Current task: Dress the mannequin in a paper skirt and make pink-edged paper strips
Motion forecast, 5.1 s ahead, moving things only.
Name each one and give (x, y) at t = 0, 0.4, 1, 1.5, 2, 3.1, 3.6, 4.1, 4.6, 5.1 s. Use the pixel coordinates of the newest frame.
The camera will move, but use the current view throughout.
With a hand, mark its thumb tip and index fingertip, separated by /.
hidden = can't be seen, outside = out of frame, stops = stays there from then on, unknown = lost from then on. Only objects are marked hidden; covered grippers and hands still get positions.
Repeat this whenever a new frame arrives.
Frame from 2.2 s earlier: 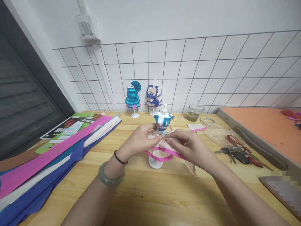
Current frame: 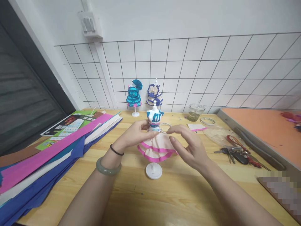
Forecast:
small white mannequin with blue bodice: (154, 136) (158, 139) (160, 139) (160, 139) (160, 138) (159, 138) (160, 138) (160, 139) (161, 139) (160, 137)
pink-edged paper skirt: (158, 145) (161, 148) (162, 150) (162, 151) (162, 150) (164, 153) (164, 153) (165, 153) (166, 152) (165, 149)
left hand: (160, 133)/(160, 127) (163, 136)/(165, 131) (167, 142)/(168, 132) (166, 139)/(165, 136) (165, 142)/(166, 132) (164, 143)/(166, 131) (164, 143)/(167, 133) (166, 144)/(167, 133) (166, 143)/(170, 134) (168, 139)/(168, 132)
right hand: (172, 139)/(168, 136) (166, 139)/(166, 138) (166, 142)/(167, 140) (169, 142)/(171, 149) (169, 143)/(172, 149) (168, 145)/(165, 150) (169, 146)/(163, 148) (169, 143)/(169, 147) (168, 143)/(170, 147) (170, 142)/(170, 143)

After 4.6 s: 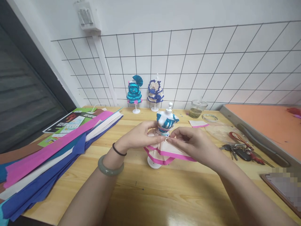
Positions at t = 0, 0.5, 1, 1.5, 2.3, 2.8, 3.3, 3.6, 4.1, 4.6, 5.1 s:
small white mannequin with blue bodice: (162, 136) (161, 133) (156, 130) (155, 130) (161, 134) (162, 134) (161, 133) (160, 133) (162, 135) stops
pink-edged paper skirt: (167, 149) (166, 146) (157, 140) (156, 141) (164, 147) stops
left hand: (167, 139)/(171, 130) (169, 136)/(169, 129) (164, 127)/(162, 122) (161, 129)/(160, 123) (166, 138)/(166, 127) (168, 135)/(169, 127) (167, 137)/(168, 125) (164, 137)/(167, 125) (166, 139)/(169, 127) (167, 141)/(170, 129) (171, 139)/(171, 127)
right hand: (170, 139)/(171, 143) (171, 139)/(171, 139) (170, 140)/(164, 139) (172, 146)/(163, 145) (169, 139)/(171, 142) (171, 137)/(172, 140) (171, 138)/(176, 144) (171, 139)/(169, 144) (171, 139)/(172, 142) (170, 139)/(172, 142) (170, 139)/(173, 139)

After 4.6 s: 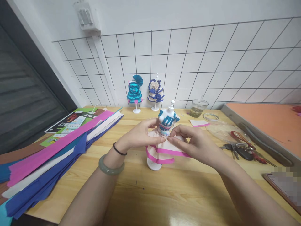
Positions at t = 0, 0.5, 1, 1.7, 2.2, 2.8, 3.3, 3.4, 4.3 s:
small white mannequin with blue bodice: (163, 135) (163, 134) (157, 129) (155, 129) (160, 133) stops
pink-edged paper skirt: (166, 146) (165, 146) (155, 140) (154, 140) (161, 145) stops
left hand: (167, 140)/(170, 128) (171, 138)/(171, 126) (163, 128)/(162, 122) (161, 128)/(160, 123) (164, 136)/(166, 125) (165, 137)/(167, 126) stops
right hand: (170, 139)/(172, 142) (170, 138)/(173, 138) (165, 143)/(160, 144) (166, 145)/(161, 139) (165, 139)/(167, 138) (166, 142)/(170, 143) (168, 137)/(171, 141) (167, 137)/(173, 142) (171, 142)/(168, 145)

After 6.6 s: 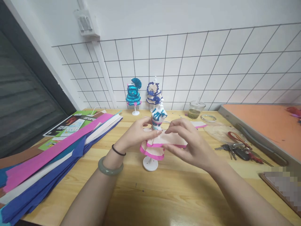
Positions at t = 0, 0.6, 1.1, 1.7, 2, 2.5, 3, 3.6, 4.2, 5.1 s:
small white mannequin with blue bodice: (156, 133) (154, 131) (156, 132) (158, 133) (160, 134) (162, 134) (163, 134) stops
pink-edged paper skirt: (161, 141) (153, 140) (157, 143) (157, 145) (161, 147) (162, 146) stops
left hand: (163, 132)/(162, 125) (158, 129)/(159, 123) (160, 133)/(161, 124) (162, 136)/(164, 126) (164, 136)/(166, 126) (164, 137)/(167, 123) (164, 139)/(166, 123) (165, 136)/(166, 122) (165, 137)/(162, 124) (165, 141)/(164, 124)
right hand: (165, 145)/(166, 135) (160, 153)/(153, 152) (165, 135)/(166, 136) (163, 141)/(166, 139) (164, 142)/(174, 146) (165, 137)/(169, 143) (165, 138)/(173, 146) (169, 138)/(174, 141) (170, 139)/(166, 141) (167, 141)/(174, 151)

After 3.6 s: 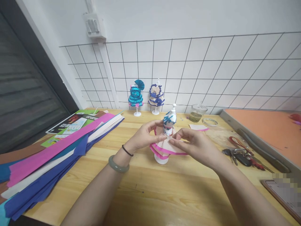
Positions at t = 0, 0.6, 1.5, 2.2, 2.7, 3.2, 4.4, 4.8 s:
left hand: (168, 138)/(169, 124) (167, 139)/(165, 126) (168, 143)/(166, 126) (167, 141)/(167, 125) (168, 142)/(167, 125) (169, 141)/(170, 127) (170, 140)/(168, 132) (169, 140)/(169, 128)
right hand: (171, 140)/(176, 144) (172, 142)/(168, 143) (170, 143)/(176, 153) (172, 143)/(166, 145) (172, 140)/(169, 141) (171, 140)/(171, 141) (174, 140)/(171, 139) (174, 143)/(171, 146)

